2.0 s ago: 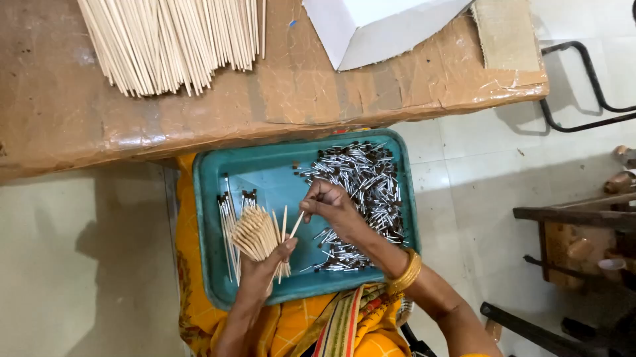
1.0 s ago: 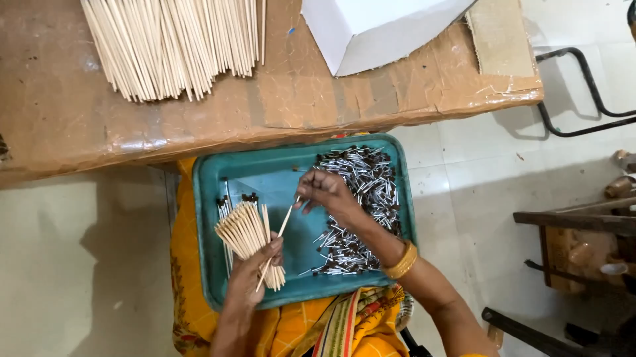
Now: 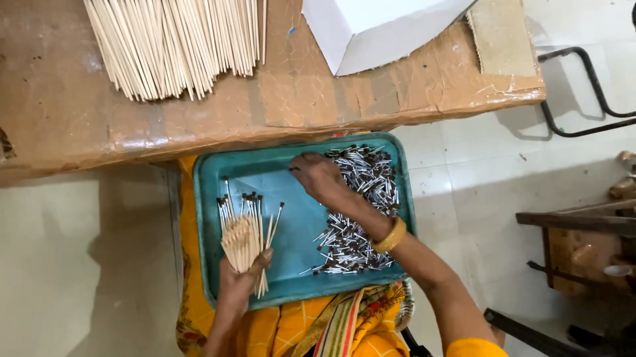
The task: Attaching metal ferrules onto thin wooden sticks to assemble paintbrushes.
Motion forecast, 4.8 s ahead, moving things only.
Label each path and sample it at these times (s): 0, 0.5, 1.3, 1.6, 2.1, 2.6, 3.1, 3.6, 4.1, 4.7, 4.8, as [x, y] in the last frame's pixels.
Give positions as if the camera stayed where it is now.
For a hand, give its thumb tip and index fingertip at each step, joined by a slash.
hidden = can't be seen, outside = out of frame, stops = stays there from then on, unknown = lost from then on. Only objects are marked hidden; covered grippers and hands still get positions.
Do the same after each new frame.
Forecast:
bundle of wooden sticks: [242, 246] [257, 237] [244, 242] [254, 236] [284, 245] [252, 243] [263, 233] [264, 235] [297, 248] [259, 240] [255, 237]
thin wooden brush stick: hidden [284, 244] [274, 231] hidden hidden hidden hidden hidden hidden hidden hidden
thin wooden brush stick: hidden hidden hidden [281, 244] [293, 219] [281, 226] hidden hidden hidden hidden hidden
thin wooden brush stick: hidden hidden hidden hidden hidden hidden [287, 246] [287, 251] [279, 221] hidden hidden
left hand: [269, 253]/[266, 256] [285, 243]/[276, 233] [272, 247]/[265, 239] [281, 242]/[281, 235] [278, 255]/[273, 230] [278, 251]/[265, 234] [286, 241]/[289, 235] [291, 245]/[290, 238] [286, 263]/[292, 238] [283, 248]/[278, 240] [281, 245]/[274, 236]
right hand: [294, 173]/[294, 168] [303, 197]/[305, 202] [300, 172]/[302, 167] [305, 189]/[305, 192] [300, 195]/[303, 203] [303, 181]/[305, 175] [315, 193]/[314, 198] [312, 204]/[312, 209] [328, 195]/[315, 176] [327, 172]/[325, 165] [324, 174]/[323, 171]

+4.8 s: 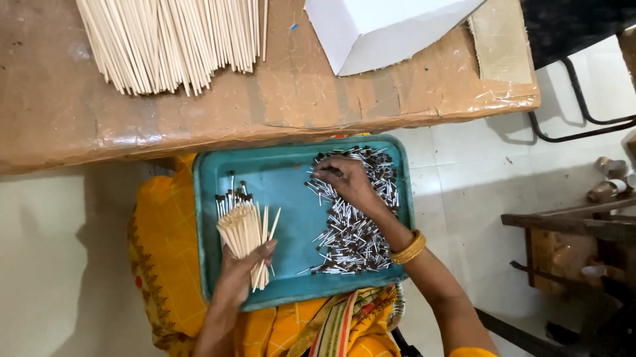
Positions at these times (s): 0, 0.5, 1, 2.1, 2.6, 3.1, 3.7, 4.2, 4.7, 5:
bundle of wooden sticks: [244, 236] [258, 234] [287, 258] [274, 246] [234, 254] [254, 226] [259, 230] [260, 231] [246, 245] [249, 243]
thin wooden brush stick: [270, 238] [283, 246] [291, 230] hidden hidden hidden hidden hidden hidden hidden
thin wooden brush stick: hidden hidden hidden [293, 228] [263, 234] hidden hidden hidden hidden hidden
thin wooden brush stick: hidden hidden hidden hidden hidden hidden [286, 242] [288, 242] [271, 230] [271, 230]
left hand: [271, 244]/[263, 235] [284, 241]/[285, 236] [287, 263]/[281, 245] [287, 244]/[282, 238] [260, 262]/[255, 258] [279, 235]/[278, 227] [286, 244]/[285, 234] [286, 242]/[284, 234] [267, 252]/[259, 242] [269, 251]/[264, 248]
right hand: [318, 174]/[317, 170] [315, 195]/[314, 200] [303, 206]/[302, 213] [302, 204]/[303, 209] [299, 173]/[295, 168] [310, 178]/[308, 180] [315, 192]/[312, 196] [315, 198]/[317, 201] [327, 197]/[315, 183] [328, 206]/[319, 183]

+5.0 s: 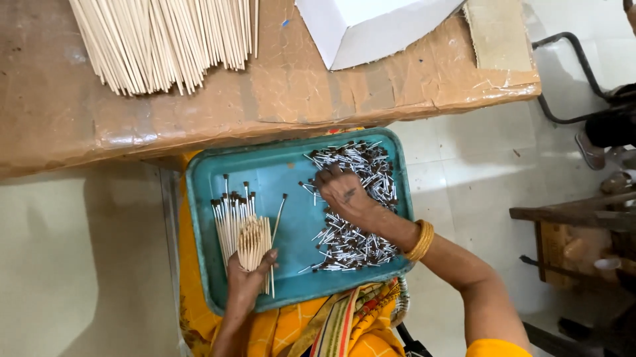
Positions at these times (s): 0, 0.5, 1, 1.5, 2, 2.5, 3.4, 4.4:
thin wooden brush stick: hidden hidden [272, 251] [278, 255] [266, 238] hidden hidden hidden
thin wooden brush stick: hidden hidden hidden hidden hidden hidden [285, 250] [277, 235]
left hand: [274, 252]/[270, 249] [272, 252]/[267, 246] [272, 244]/[271, 237] [282, 247]/[280, 241] [268, 256]/[264, 252] [269, 246]/[273, 237] [283, 251]/[280, 242] [273, 248]/[267, 237]
right hand: [331, 206]/[321, 182] [309, 187]/[305, 179] [301, 190]/[301, 192] [299, 210]/[299, 212] [302, 190]/[290, 175] [299, 197]/[301, 201] [301, 214]/[305, 215] [307, 169]/[309, 164]

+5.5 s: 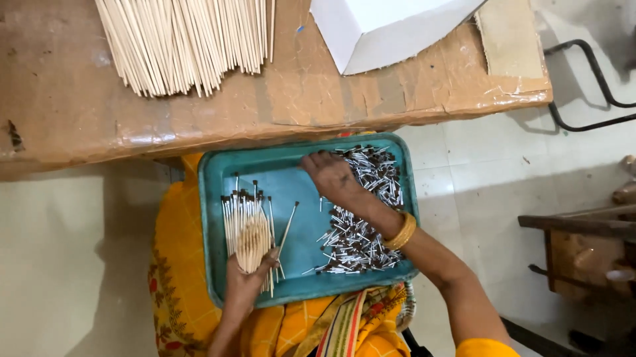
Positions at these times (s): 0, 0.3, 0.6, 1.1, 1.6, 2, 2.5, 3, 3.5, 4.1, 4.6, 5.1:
bundle of wooden sticks: [253, 245] [255, 235] [263, 236] [259, 250] [255, 237] [290, 260] [249, 248] [264, 233] [268, 252] [250, 249] [250, 240] [261, 240]
thin wooden brush stick: hidden [281, 249] [289, 247] [290, 232] hidden hidden hidden hidden hidden hidden hidden hidden
thin wooden brush stick: hidden hidden hidden hidden [281, 248] [297, 233] [287, 239] hidden hidden hidden hidden hidden
thin wooden brush stick: hidden hidden hidden hidden hidden hidden hidden [288, 246] [285, 233] [285, 233] hidden hidden
left hand: [276, 256]/[273, 250] [282, 242]/[282, 234] [293, 243]/[291, 236] [279, 256]/[273, 250] [281, 243]/[284, 235] [293, 261]/[291, 242] [273, 254]/[270, 249] [288, 240]/[290, 234] [271, 263]/[266, 244] [271, 256]/[264, 246] [279, 246]/[275, 237] [285, 247]/[289, 240]
right hand: [309, 173]/[305, 166] [310, 190]/[307, 194] [310, 203]/[310, 206] [312, 171]/[312, 166] [311, 192]/[308, 197] [306, 209]/[306, 215] [319, 168]/[314, 159] [315, 195]/[313, 201] [314, 201]/[310, 192] [325, 186]/[323, 180] [314, 187]/[314, 185] [315, 200]/[317, 203]

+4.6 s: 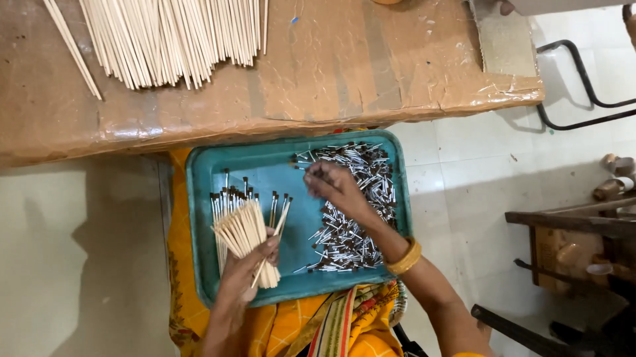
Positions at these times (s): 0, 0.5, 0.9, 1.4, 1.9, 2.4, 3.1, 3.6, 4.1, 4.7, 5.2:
bundle of wooden sticks: [244, 235] [256, 235] [262, 250] [250, 242] [254, 239] [245, 251] [254, 234] [255, 249] [252, 239] [263, 234] [263, 235]
thin wooden brush stick: [270, 246] [283, 247] [283, 229] hidden hidden hidden hidden hidden hidden hidden hidden
thin wooden brush stick: hidden hidden hidden [274, 253] [280, 252] [272, 234] hidden hidden hidden hidden hidden
thin wooden brush stick: hidden hidden hidden hidden hidden hidden [280, 245] [259, 214] hidden hidden hidden
left hand: [274, 241]/[270, 232] [281, 243]/[284, 235] [267, 255]/[264, 236] [276, 249]/[274, 236] [281, 246]/[280, 241] [265, 255]/[260, 247] [281, 239]/[279, 231] [271, 255]/[264, 242] [278, 243]/[271, 235] [287, 237]/[288, 230] [286, 242]/[290, 237]
right hand: [310, 181]/[310, 179] [311, 195]/[313, 197] [300, 192]/[299, 183] [298, 191]/[296, 191] [303, 203]/[304, 207] [303, 169]/[301, 161] [303, 192]/[304, 196] [304, 167]/[303, 160] [300, 182]/[294, 173] [314, 191]/[311, 196] [313, 201]/[313, 207]

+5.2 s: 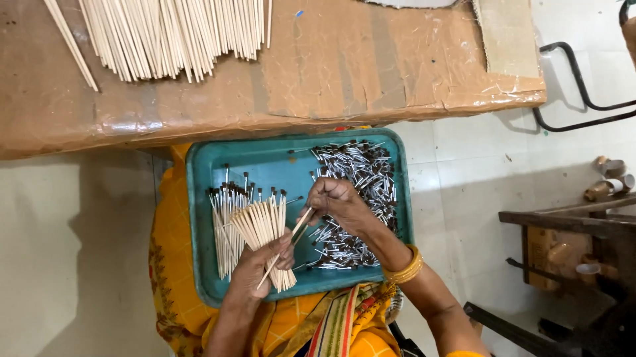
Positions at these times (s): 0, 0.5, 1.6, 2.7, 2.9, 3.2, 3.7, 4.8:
bundle of wooden sticks: [262, 232] [258, 238] [256, 238] [286, 247] [287, 242] [255, 229] [251, 227] [278, 237]
thin wooden brush stick: [284, 248] [264, 206] hidden hidden hidden hidden hidden hidden
left hand: [285, 239]/[290, 234] [263, 244]/[255, 223] [265, 252]/[261, 234] [279, 255]/[281, 232] [279, 257]/[287, 229] [270, 238]/[261, 227] [275, 231]/[276, 225] [297, 234]/[293, 230]
right hand: [314, 198]/[314, 204] [292, 243]/[294, 231] [299, 171]/[295, 163] [323, 185]/[314, 174] [336, 158]/[334, 152] [336, 155]/[333, 152] [314, 181]/[313, 183] [312, 195]/[316, 198]

